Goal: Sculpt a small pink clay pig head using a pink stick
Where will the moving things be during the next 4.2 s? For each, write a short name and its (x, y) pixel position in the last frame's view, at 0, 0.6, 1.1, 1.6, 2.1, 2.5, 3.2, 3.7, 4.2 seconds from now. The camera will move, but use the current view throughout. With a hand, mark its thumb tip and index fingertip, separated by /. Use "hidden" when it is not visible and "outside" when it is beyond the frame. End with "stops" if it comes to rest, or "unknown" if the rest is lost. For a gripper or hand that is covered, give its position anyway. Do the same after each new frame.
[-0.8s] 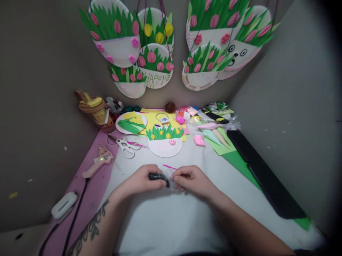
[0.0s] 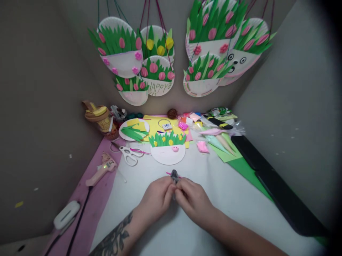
bag of black clay: (174, 178) (176, 183) (176, 197) (173, 199) (171, 194) (172, 193) (172, 190) (172, 185) (171, 184)
left hand: (174, 186)/(172, 196) (175, 187)/(170, 198) (163, 169)/(162, 165) (156, 166)/(161, 155) (168, 176)/(155, 155) (173, 187)/(156, 158) (184, 206)/(172, 163) (172, 189)/(174, 177) (174, 190)/(175, 176)
right hand: (177, 190)/(179, 199) (182, 185)/(183, 188) (181, 189)/(174, 190) (176, 191)/(181, 188) (175, 190)/(170, 183) (173, 191)/(165, 188) (177, 182)/(176, 183) (180, 185)/(176, 184) (177, 188)/(172, 186)

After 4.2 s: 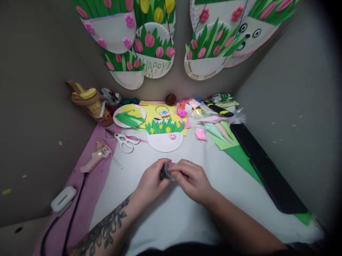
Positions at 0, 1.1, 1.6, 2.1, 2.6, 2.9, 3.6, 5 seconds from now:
bag of black clay: (166, 171) (172, 166) (188, 163) (210, 160) stops
pink clay pig head: (173, 137) (173, 137) (173, 137) (172, 137) (160, 157) (156, 162) (153, 160) (159, 161)
left hand: (170, 176)/(171, 163) (167, 174)/(172, 171) (162, 171)/(166, 167) (159, 167)/(162, 160) (153, 160)/(155, 150) (155, 166)/(161, 155) (152, 164)/(158, 155) (161, 164)/(164, 157)
right hand: (172, 175)/(167, 173) (180, 172)/(174, 174) (198, 155)/(195, 156) (171, 139)/(170, 133) (160, 160)/(158, 153) (159, 163)/(154, 158) (174, 166)/(174, 164) (178, 164)/(177, 167)

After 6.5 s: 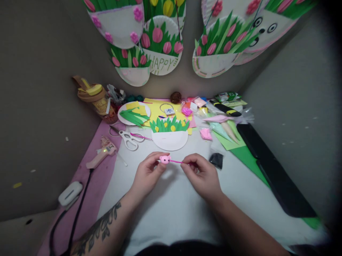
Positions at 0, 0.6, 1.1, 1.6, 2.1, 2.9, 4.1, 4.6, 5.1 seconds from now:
pink clay pig head: (165, 159) (165, 160) (165, 159) (164, 159) (160, 155) (172, 165) (184, 137) (177, 134) (177, 134)
left hand: (167, 162)/(170, 156) (167, 161)/(170, 156) (168, 162)/(170, 156) (167, 161)/(170, 157) (163, 158)/(164, 152) (175, 168)/(174, 158) (169, 163)/(167, 157) stops
right hand: (184, 164)/(184, 166) (184, 163)/(184, 166) (183, 164)/(183, 166) (184, 163)/(183, 166) (180, 164)/(178, 167) (177, 168)/(173, 161) (184, 139)/(183, 136) (178, 137)/(176, 133) (178, 136)/(176, 132)

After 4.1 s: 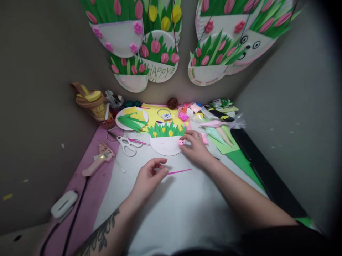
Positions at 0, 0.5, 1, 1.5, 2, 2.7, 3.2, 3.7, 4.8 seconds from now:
pink clay pig head: (182, 142) (175, 139) stops
bag of pink clay: (205, 139) (205, 139) (205, 139) (205, 139) (202, 137) (174, 186) (175, 188) (169, 190) (170, 192)
black smartphone: (278, 191) (278, 191) (278, 191) (278, 191) (278, 191) (278, 191) (278, 191) hidden (263, 168)
left hand: (168, 169)/(165, 162) (166, 168)/(164, 162) (167, 167)/(164, 162) (166, 167)/(164, 162) (168, 168)/(165, 164) (173, 171)/(172, 177) (173, 174)/(170, 182) (169, 172)/(166, 182) (172, 173)/(166, 183)
right hand: (182, 144)/(180, 141) (176, 142)/(174, 138) (176, 141)/(173, 137) (180, 138)/(177, 132) (200, 139)/(205, 130) (180, 174)/(180, 176) (176, 180)/(176, 182) (217, 173)/(213, 166) (257, 179)/(274, 170)

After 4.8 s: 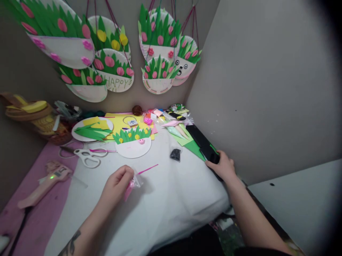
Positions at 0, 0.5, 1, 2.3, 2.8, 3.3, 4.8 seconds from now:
bag of pink clay: (133, 186) (132, 184) (135, 181) (139, 189) stops
black smartphone: (209, 151) (216, 163) (216, 162) (210, 156) (208, 153) (207, 153) (217, 162)
left hand: (135, 170)/(131, 181) (135, 169)/(131, 180) (136, 169)/(134, 180) (139, 173)/(136, 187) (137, 174)/(134, 187) (138, 173)/(135, 186) (140, 173)/(137, 183)
right hand: (207, 161)/(216, 151) (237, 185)/(231, 179) (221, 175)/(235, 160) (206, 158)/(210, 148) (204, 156)/(209, 145) (204, 156)/(208, 145) (232, 180)/(227, 172)

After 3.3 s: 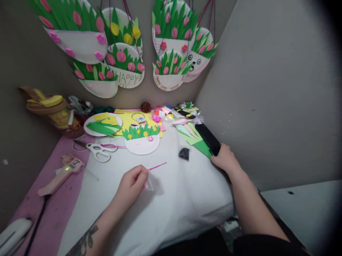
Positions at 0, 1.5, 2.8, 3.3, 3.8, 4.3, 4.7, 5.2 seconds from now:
black smartphone: (217, 153) (230, 163) stops
left hand: (148, 170)/(145, 182) (150, 170)/(147, 180) (151, 171)/(147, 182) (149, 170)/(145, 182) (150, 169)/(145, 182) (148, 167)/(144, 181) (147, 167)/(145, 173) (154, 170)/(151, 177)
right hand: (213, 156)/(219, 146) (244, 183)/(239, 174) (152, 180)/(152, 181) (151, 178)/(150, 179) (230, 179)/(226, 171) (235, 181)/(233, 173) (236, 179)/(237, 168) (210, 176)/(205, 175)

